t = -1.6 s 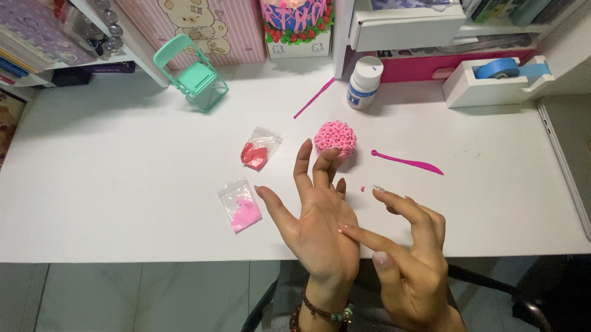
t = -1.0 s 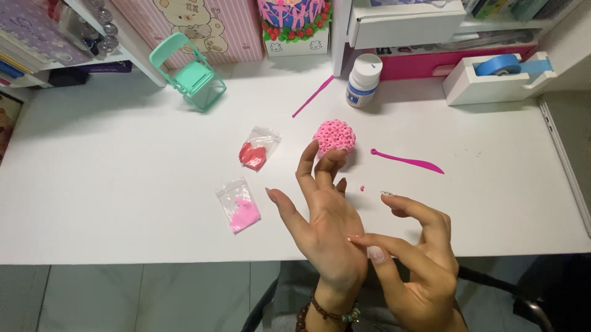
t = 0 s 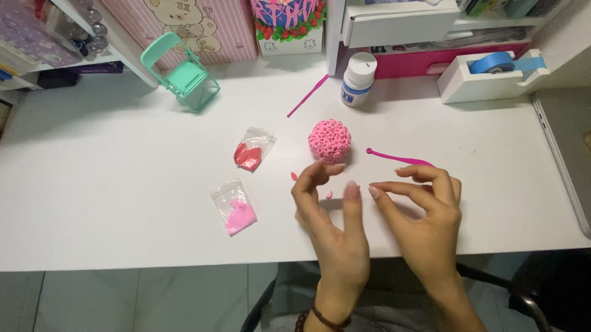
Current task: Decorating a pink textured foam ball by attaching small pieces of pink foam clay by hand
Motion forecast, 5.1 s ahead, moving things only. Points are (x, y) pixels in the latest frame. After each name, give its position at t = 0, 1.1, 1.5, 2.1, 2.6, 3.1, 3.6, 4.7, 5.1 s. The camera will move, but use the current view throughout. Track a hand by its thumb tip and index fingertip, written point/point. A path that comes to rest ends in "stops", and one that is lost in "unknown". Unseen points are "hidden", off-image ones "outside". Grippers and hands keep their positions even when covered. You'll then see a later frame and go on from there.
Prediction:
small pink clay scrap: (329, 195) (331, 195) (331, 195) hidden hidden (373, 231) (378, 231) (336, 191) (336, 191)
left hand: (349, 186)/(323, 166) (367, 214)/(351, 184) (330, 198)/(326, 190) (339, 203)/(321, 185) (341, 209)/(344, 205) (370, 229)/(353, 217) (373, 231)/(359, 218) (256, 204)/(293, 141) (252, 202)/(291, 141)
right hand: (374, 189)/(377, 182) (384, 183)/(365, 176) (396, 179)/(376, 167) (379, 197)/(373, 182) (378, 208)/(370, 193) (377, 234)/(373, 225) (381, 234)/(384, 229) (359, 275)/(333, 218) (362, 283)/(337, 208)

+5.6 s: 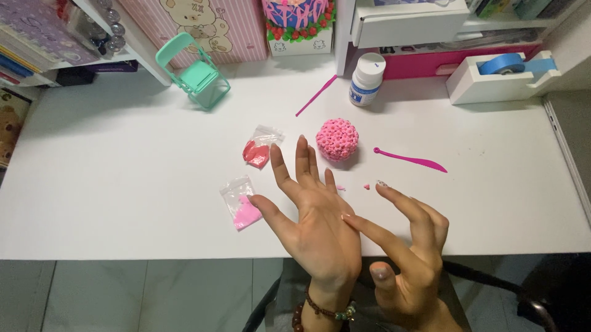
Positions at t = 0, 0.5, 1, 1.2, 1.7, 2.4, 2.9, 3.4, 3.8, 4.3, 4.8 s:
tiny pink clay petal: (343, 218) (343, 219) (343, 221) (344, 220) (347, 218) (351, 215) (353, 204) (350, 205) (354, 203) (358, 202) (369, 185)
left hand: (254, 202)/(275, 144) (258, 200)/(284, 142) (258, 199)/(284, 142) (262, 195)/(289, 140) (270, 190)/(295, 138) (294, 179)/(313, 137) (302, 171)/(319, 133) (306, 185)/(314, 141) (314, 185)/(321, 141) (319, 188)/(324, 146) (377, 212)/(355, 177)
right hand: (380, 272)/(349, 216) (373, 272)/(343, 215) (382, 259)/(352, 220) (373, 266)/(340, 219) (381, 236)/(357, 217) (357, 220)/(354, 213) (360, 208)/(359, 203) (358, 212)/(356, 205) (360, 209)/(359, 200) (363, 208)/(363, 203) (379, 183)/(374, 183)

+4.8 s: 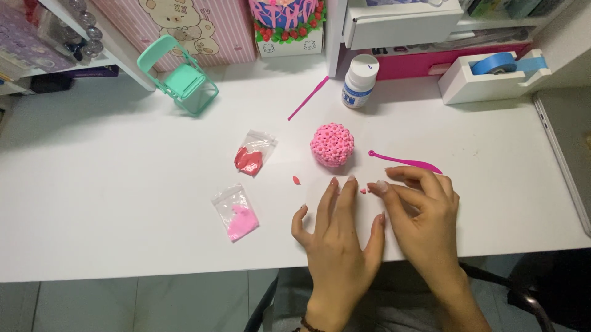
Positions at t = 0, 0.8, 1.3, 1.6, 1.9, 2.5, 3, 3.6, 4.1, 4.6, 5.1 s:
small pink clay scrap: hidden hidden hidden (361, 209) (376, 228) (376, 224) (366, 206) (339, 185) stops
tiny pink clay petal: hidden hidden hidden hidden hidden hidden (393, 211) (381, 204) (363, 217) (343, 232) (343, 229)
left hand: (377, 217)/(355, 182) (378, 220)/(361, 187) (337, 197)/(337, 196) (359, 211)/(352, 211) (372, 226)/(353, 215) (374, 223)/(355, 207) (365, 208)/(347, 200) (315, 187)/(317, 180) (266, 201)/(320, 155) (258, 206)/(299, 156) (258, 210)/(300, 154)
right hand: (378, 187)/(373, 187) (386, 191)/(366, 178) (398, 191)/(373, 179) (385, 216)/(379, 197) (375, 238)/(376, 223) (381, 226)/(385, 221) (398, 214)/(400, 206) (422, 206)/(383, 202) (377, 301)/(340, 232) (386, 292)/(349, 232) (383, 306)/(343, 236)

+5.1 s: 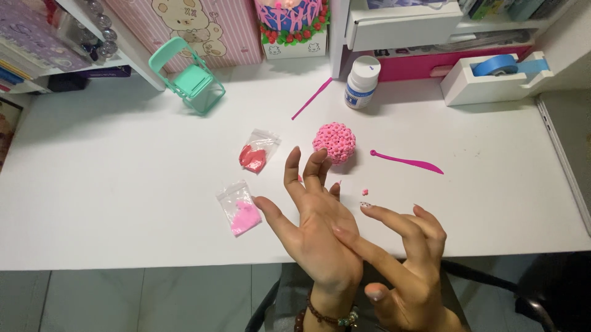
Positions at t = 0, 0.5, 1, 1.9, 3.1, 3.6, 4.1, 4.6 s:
small pink clay scrap: (340, 183) (340, 183) (340, 183) (340, 183) (340, 183) (340, 183) (359, 197) (378, 211)
tiny pink clay petal: (341, 224) (341, 221) (346, 225) (354, 231) (366, 188) hidden hidden hidden
left hand: (259, 204)/(301, 151) (261, 197)/(300, 149) (275, 207)/(310, 158) (298, 213)/(324, 161) (365, 217)/(358, 184) (354, 203)/(337, 184) (338, 188)/(338, 181) (374, 207)/(362, 205)
right hand: (377, 296)/(341, 231) (381, 269)/(346, 221) (380, 272)/(348, 231) (360, 236)/(356, 229) (385, 188)/(372, 182) (387, 187)/(376, 173) (389, 190)/(379, 180) (382, 216)/(379, 203)

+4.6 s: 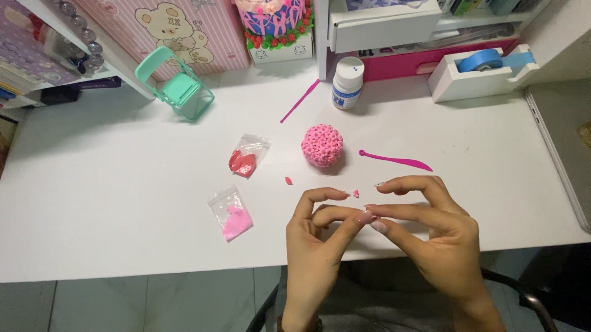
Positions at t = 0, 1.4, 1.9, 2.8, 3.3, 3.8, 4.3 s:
small pink clay scrap: (370, 216) (331, 192) stops
tiny pink clay petal: hidden (368, 202) hidden hidden hidden hidden (339, 243)
left hand: (367, 212)/(355, 209) (302, 186)/(304, 178) (249, 211)/(297, 155) (244, 222)/(289, 141) (243, 216)/(282, 140) (252, 209)/(291, 137) (257, 218)/(293, 149)
right hand: (375, 220)/(371, 207) (407, 204)/(372, 199) (368, 292)/(320, 226) (378, 306)/(324, 224) (397, 291)/(337, 230) (386, 288)/(333, 222) (393, 282)/(349, 237)

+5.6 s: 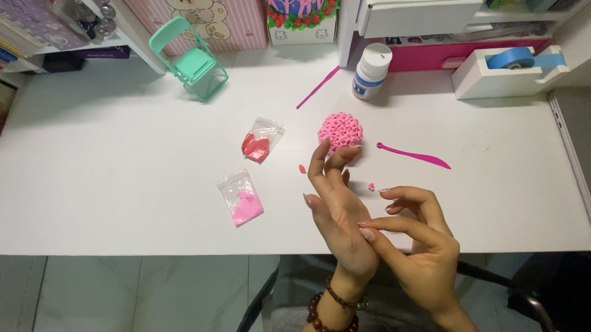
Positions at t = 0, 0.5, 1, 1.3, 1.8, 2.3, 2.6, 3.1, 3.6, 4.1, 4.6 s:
small pink clay flower: (371, 186) (371, 186) (371, 186) (371, 186) (371, 186) (375, 185) (386, 195) (408, 214) (403, 217) (405, 214) (408, 215)
tiny pink clay petal: (360, 227) (359, 218) (382, 181) (378, 184) hidden hidden hidden hidden hidden hidden hidden
left hand: (307, 197)/(333, 144) (310, 191)/(335, 142) (374, 195)/(338, 168) (383, 211)/(358, 179) (397, 217)/(365, 183) (377, 190)/(369, 173) (378, 188)/(381, 183) (408, 212)/(386, 180) (405, 213)/(384, 187) stops
right hand: (366, 228)/(366, 222) (365, 222)/(364, 215) (388, 181)/(388, 177) (419, 175)/(385, 177) (414, 182)/(383, 177) (430, 180)/(392, 173) (437, 182)/(396, 172) (400, 222)/(412, 194) (399, 219)/(407, 202) (403, 213)/(410, 200) (404, 216)/(413, 200)

